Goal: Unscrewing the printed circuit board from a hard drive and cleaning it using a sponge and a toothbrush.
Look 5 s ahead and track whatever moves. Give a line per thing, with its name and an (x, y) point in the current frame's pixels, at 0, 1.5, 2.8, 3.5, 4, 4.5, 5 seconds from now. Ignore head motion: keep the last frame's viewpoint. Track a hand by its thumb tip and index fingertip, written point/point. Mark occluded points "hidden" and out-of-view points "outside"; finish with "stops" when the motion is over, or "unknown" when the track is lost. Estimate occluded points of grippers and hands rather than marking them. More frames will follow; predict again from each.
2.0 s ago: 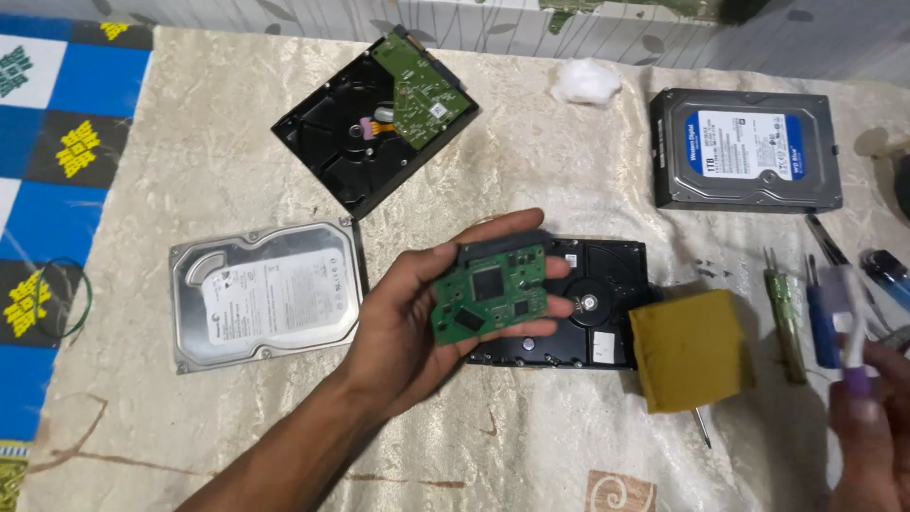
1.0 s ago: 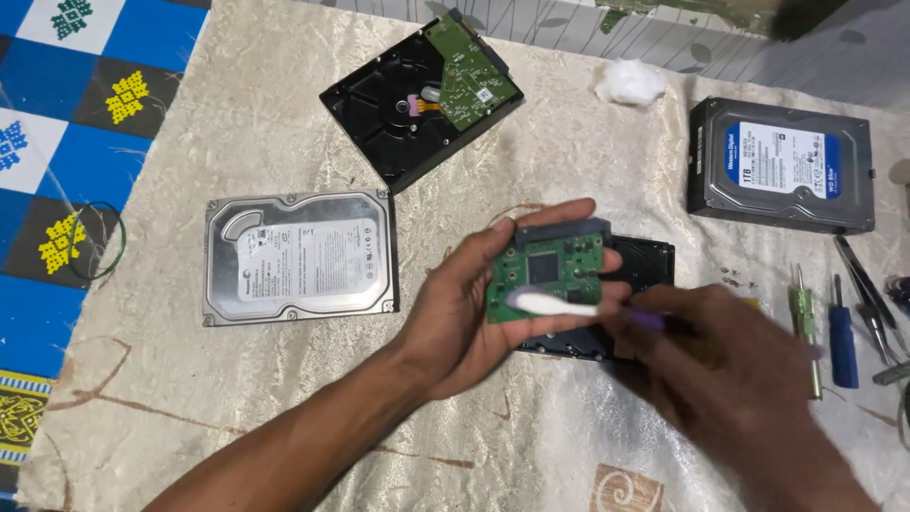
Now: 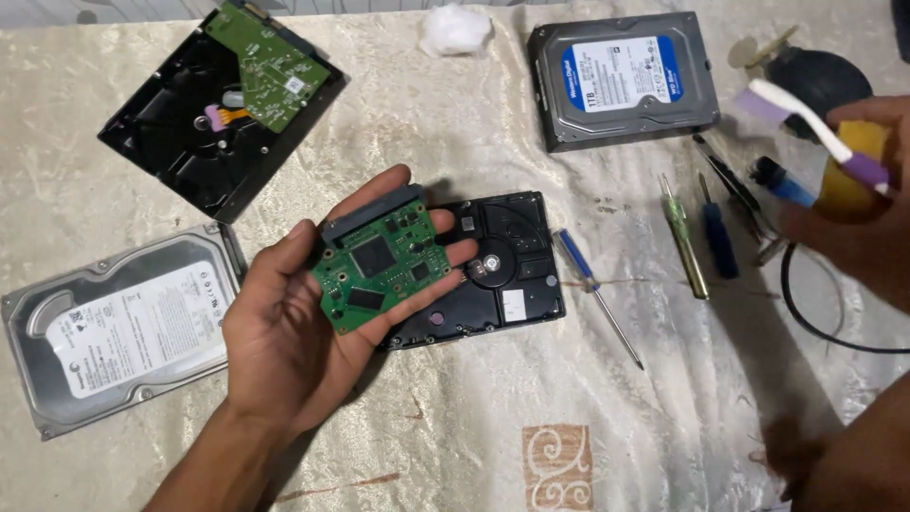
green printed circuit board: (378, 259) (409, 292) (405, 286) (411, 292) (397, 297) (393, 301) (399, 293)
purple and white toothbrush: (857, 165) (535, 308) (547, 304) (525, 317) (556, 277) (541, 310) (568, 283)
left hand: (309, 230)/(402, 183) (348, 254)/(451, 223) (341, 243)/(441, 212) (349, 246)/(443, 225) (330, 231)/(435, 226) (330, 233)/(432, 231) (339, 228)/(435, 229)
right hand: (774, 222)/(831, 124) (500, 326)/(491, 319) (496, 307)/(506, 295) (480, 314)/(480, 297) (518, 289)/(526, 262) (498, 323)/(496, 296) (532, 282)/(513, 279)

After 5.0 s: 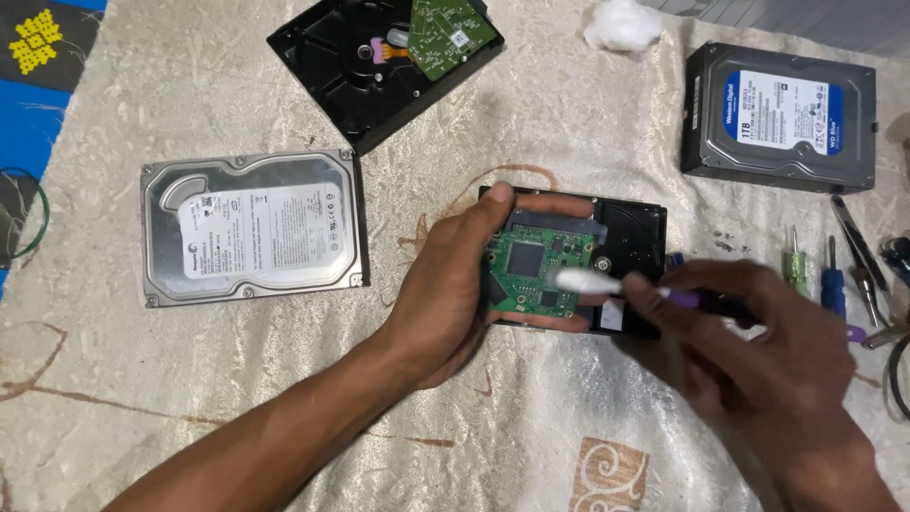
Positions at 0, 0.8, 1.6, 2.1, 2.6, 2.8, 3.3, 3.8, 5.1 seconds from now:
purple and white toothbrush: (700, 303) (710, 328) (736, 292) (698, 301) (667, 314) (630, 345) (718, 311) (719, 295) (634, 281)
left hand: (509, 182)/(585, 211) (521, 188)/(590, 215) (518, 188)/(582, 218) (519, 187)/(586, 217) (517, 186)/(584, 214) (521, 193)/(594, 222) (513, 213)/(615, 216) (515, 199)/(603, 221) (503, 201)/(586, 201)
right hand: (652, 292)/(642, 283) (656, 335)/(643, 314) (674, 302)/(665, 286) (614, 308)/(633, 278) (595, 322)/(616, 282) (570, 326)/(577, 310) (651, 322)/(652, 282) (630, 297)/(658, 265) (572, 300)/(582, 262)

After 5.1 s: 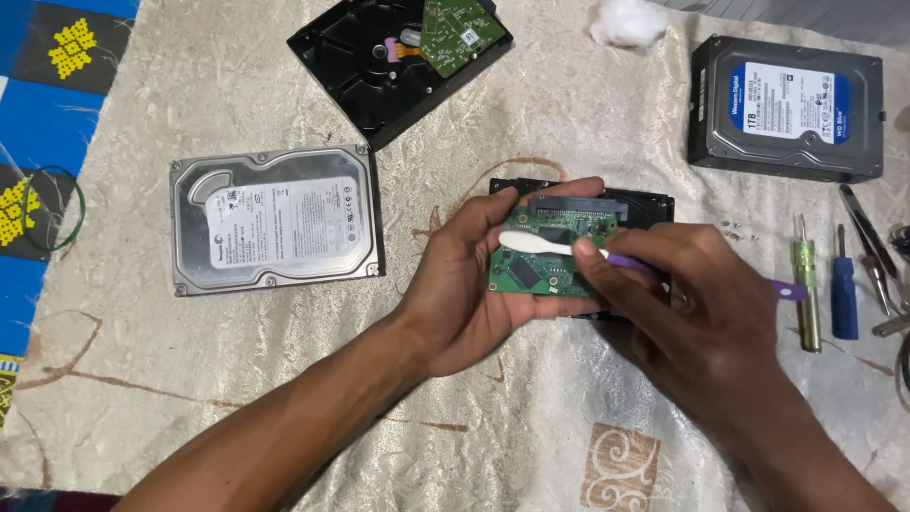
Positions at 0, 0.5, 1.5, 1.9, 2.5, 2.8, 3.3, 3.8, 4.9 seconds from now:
green printed circuit board: (555, 249) (552, 238) (546, 229) (550, 233) (545, 226) (540, 226) (550, 240) (530, 227) (508, 195)
purple and white toothbrush: (647, 266) (702, 236) (651, 232) (644, 249) (663, 228) (656, 226) (626, 247) (670, 213) (679, 218)
left hand: (520, 190)/(599, 191) (522, 176)/(603, 188) (511, 167)/(588, 165) (516, 171)/(595, 171) (511, 166)/(593, 165) (503, 163)/(588, 161) (465, 143)/(600, 179) (458, 135)/(580, 179) (459, 117)/(553, 170)
right hand: (586, 287)/(596, 247) (647, 239)/(633, 220) (611, 239)/(590, 223) (595, 262)/(573, 242) (598, 258)/(584, 229) (592, 251)/(600, 215) (592, 248)/(587, 224) (628, 210)/(635, 206) (645, 212)/(643, 189)

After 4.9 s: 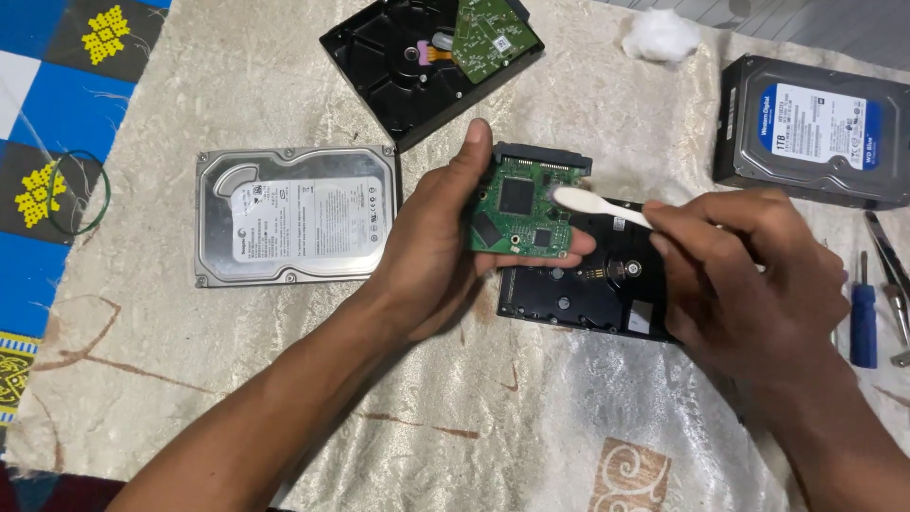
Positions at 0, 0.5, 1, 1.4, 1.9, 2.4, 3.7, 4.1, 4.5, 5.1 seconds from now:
green printed circuit board: (528, 202) (530, 197) (546, 206) (547, 206) (555, 203) (542, 176) (550, 216) (550, 217) (561, 229) (567, 241)
purple and white toothbrush: (697, 233) (684, 260) (727, 244) (698, 261) (681, 261) (724, 238) (729, 252) (694, 258) (678, 263) (699, 253)
left hand: (485, 123)/(572, 179) (492, 123)/(553, 164) (518, 144)/(556, 163) (523, 156)/(556, 165) (515, 157)/(555, 158) (494, 149)/(540, 133) (522, 175)/(556, 183) (521, 171)/(556, 180) (531, 181)/(569, 184) (543, 196)/(574, 201)
right hand: (662, 225)/(662, 203) (655, 258)/(629, 260) (662, 241)/(638, 194) (621, 257)/(633, 250) (609, 258)/(626, 250) (660, 232)/(663, 237) (638, 251)/(656, 263) (625, 258)/(637, 271) (618, 257)/(630, 271) (624, 248)/(640, 266)

